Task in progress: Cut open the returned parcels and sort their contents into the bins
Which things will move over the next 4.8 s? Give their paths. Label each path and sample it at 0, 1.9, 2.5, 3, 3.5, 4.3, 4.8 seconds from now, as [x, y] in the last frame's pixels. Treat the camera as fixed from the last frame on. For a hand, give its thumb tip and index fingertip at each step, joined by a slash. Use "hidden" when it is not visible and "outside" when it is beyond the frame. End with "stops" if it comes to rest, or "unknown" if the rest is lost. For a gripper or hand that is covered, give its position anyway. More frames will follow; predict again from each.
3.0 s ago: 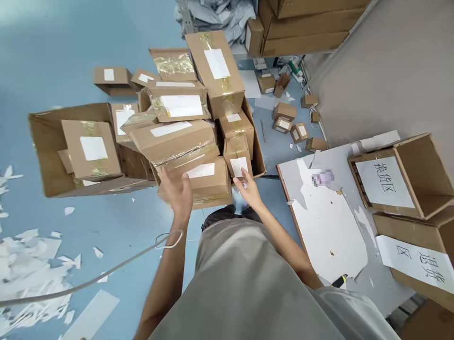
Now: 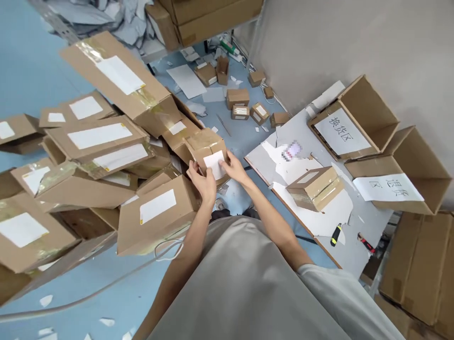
small narrow cardboard parcel with white labels: [207, 154] [332, 202] stops
large cardboard parcel with yellowish tape: [156, 215] [170, 224] [151, 199] [387, 201] [353, 231] [346, 218] [346, 218]
left hand: [212, 164]/[196, 151] [194, 202]/[182, 193] [95, 219]/[104, 214] [330, 200]/[324, 203] [339, 240]/[341, 239] [288, 188]/[286, 183] [150, 193]/[144, 184]
right hand: [213, 157]/[218, 144] [208, 214]/[205, 189] [204, 197]/[206, 179] [417, 233]/[430, 220] [368, 214]/[364, 214] [304, 179]/[298, 171] [189, 176]/[190, 166]

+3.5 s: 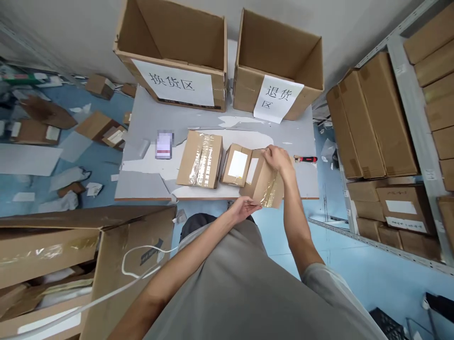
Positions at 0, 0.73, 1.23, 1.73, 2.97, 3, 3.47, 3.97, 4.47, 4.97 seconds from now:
large cardboard parcel with shiny clear tape: [200, 159] [200, 159] [200, 159] [200, 159] [200, 159] [200, 159] [200, 159] [197, 160] [196, 139] [199, 121]
small narrow cardboard parcel with white labels: [236, 165] [236, 165] [236, 165] [236, 165] [236, 165] [236, 165] [236, 165] [229, 162] [228, 138] [229, 123]
large cardboard parcel with yellowish tape: [264, 179] [259, 167] [259, 167] [259, 167] [259, 167] [259, 167] [259, 167] [254, 167] [258, 142] [255, 130]
slim cardboard parcel with long white labels: outside outside outside outside [287, 183] [287, 181] [279, 172] [280, 172] [284, 141] [278, 133]
left hand: [254, 202]/[255, 198] [114, 232]/[117, 223] outside unknown
right hand: [263, 151]/[266, 152] [133, 199]/[136, 188] outside outside [288, 162]/[287, 159] [287, 161]/[284, 157] [280, 161]/[280, 154] [280, 173]/[279, 173] [283, 145]/[283, 147] [274, 130]/[279, 128]

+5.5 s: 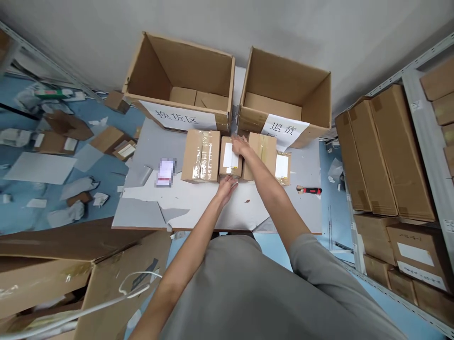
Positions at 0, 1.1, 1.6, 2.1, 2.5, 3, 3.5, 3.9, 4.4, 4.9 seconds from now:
large cardboard parcel with shiny clear tape: [201, 156] [201, 156] [204, 157] [230, 158] stops
small narrow cardboard parcel with white labels: [231, 158] [221, 213] [221, 213] [221, 213] [221, 215] stops
left hand: [240, 180]/[235, 172] [197, 193]/[186, 185] [198, 174]/[194, 171] [214, 179]/[209, 173] [201, 228]/[204, 214] [202, 213]/[201, 217] [204, 230]/[202, 225] [201, 213]/[200, 212] [197, 225]/[199, 213] [200, 216]/[200, 215]
right hand: [232, 146]/[231, 136] [249, 197]/[258, 190] [262, 178]/[269, 172] [258, 190]/[264, 183] [240, 228]/[240, 215] [241, 214]/[240, 213] [238, 226]/[239, 221] [240, 210]/[240, 216] [242, 225]/[243, 219] [240, 216]/[239, 221]

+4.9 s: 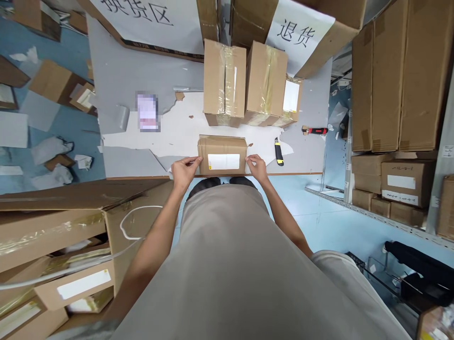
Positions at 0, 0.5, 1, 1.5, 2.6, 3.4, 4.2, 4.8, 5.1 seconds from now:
large cardboard parcel with shiny clear tape: [225, 82] [225, 82] [225, 82] [225, 82] [225, 82] [225, 82] [222, 84] [238, 85] [237, 83]
small narrow cardboard parcel with white labels: [223, 156] [223, 159] [223, 157] [223, 159] [232, 154] [209, 151] [219, 147] stops
large cardboard parcel with yellowish tape: [265, 83] [265, 83] [265, 83] [265, 83] [265, 83] [265, 83] [265, 85] [277, 84] [278, 80]
slim cardboard parcel with long white labels: [291, 100] [291, 100] [291, 100] [291, 100] [291, 100] [291, 100] [291, 97] [303, 93] [302, 95]
left hand: [200, 158]/[199, 159] [197, 171]/[199, 168] [200, 159]/[198, 158] [198, 155]/[198, 155] [220, 159]/[216, 153] [188, 154]/[184, 153] [219, 105]/[207, 99] [237, 105]/[225, 100] [214, 115]/[195, 105]
right hand: [243, 156]/[242, 163] [246, 166]/[244, 165] [243, 156]/[245, 158] [244, 152]/[245, 155] unknown

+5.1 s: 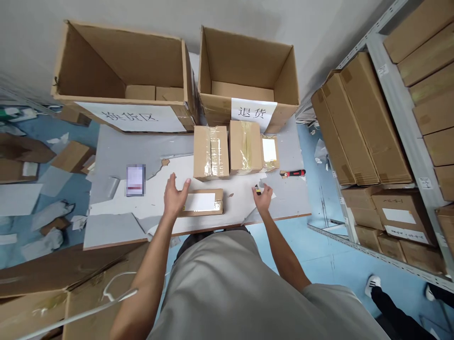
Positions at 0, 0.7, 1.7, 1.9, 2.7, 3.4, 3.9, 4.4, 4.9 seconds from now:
small narrow cardboard parcel with white labels: [201, 202] [205, 202] [199, 217] [199, 216] [200, 213] [194, 213] [195, 214] [208, 208] [203, 213]
yellow and black utility knife: [258, 192] [228, 200] [178, 223] [177, 224] [197, 218] [238, 205] [221, 208] [205, 212] [189, 226]
left hand: [191, 180]/[177, 172] [182, 208]/[181, 200] [176, 227]/[178, 215] [177, 226]/[179, 213] [177, 223]/[177, 211] [173, 221]/[171, 211] [173, 218]/[171, 209] [188, 212]/[185, 206] [181, 209]/[180, 205]
right hand: [255, 187]/[263, 183] [227, 206]/[228, 200] [183, 227]/[183, 218] [182, 227]/[182, 219] [206, 219]/[207, 214] [241, 208]/[241, 207] [219, 207]/[218, 210] [206, 216]/[203, 207] [189, 231]/[190, 218]

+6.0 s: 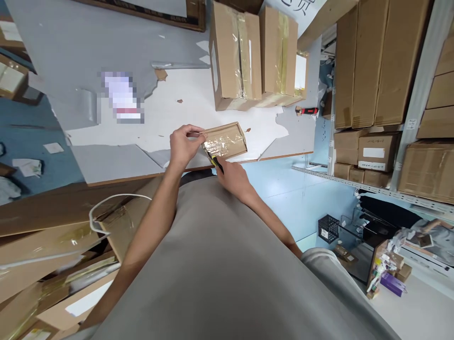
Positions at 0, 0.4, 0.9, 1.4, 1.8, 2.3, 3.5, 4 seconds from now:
small narrow cardboard parcel with white labels: [224, 143] [224, 142] [221, 143] [222, 140] [221, 140] [226, 143] [203, 150] [234, 142]
yellow and black utility knife: [215, 161] [214, 157] [233, 157] [246, 145] [241, 138] [248, 150] [232, 144] [259, 138]
left hand: [206, 136]/[204, 132] [205, 136]/[203, 132] [204, 136]/[198, 129] [241, 145]/[239, 132] [240, 145]/[240, 128] [244, 145]/[245, 132] [207, 159]/[192, 145] [219, 150]/[212, 143]
right hand: [218, 168]/[216, 162] [219, 164]/[216, 154] [238, 162]/[233, 150] [250, 153]/[245, 140] [247, 151]/[241, 131] [252, 161]/[251, 146] [231, 142]/[229, 147] [261, 141]/[256, 138]

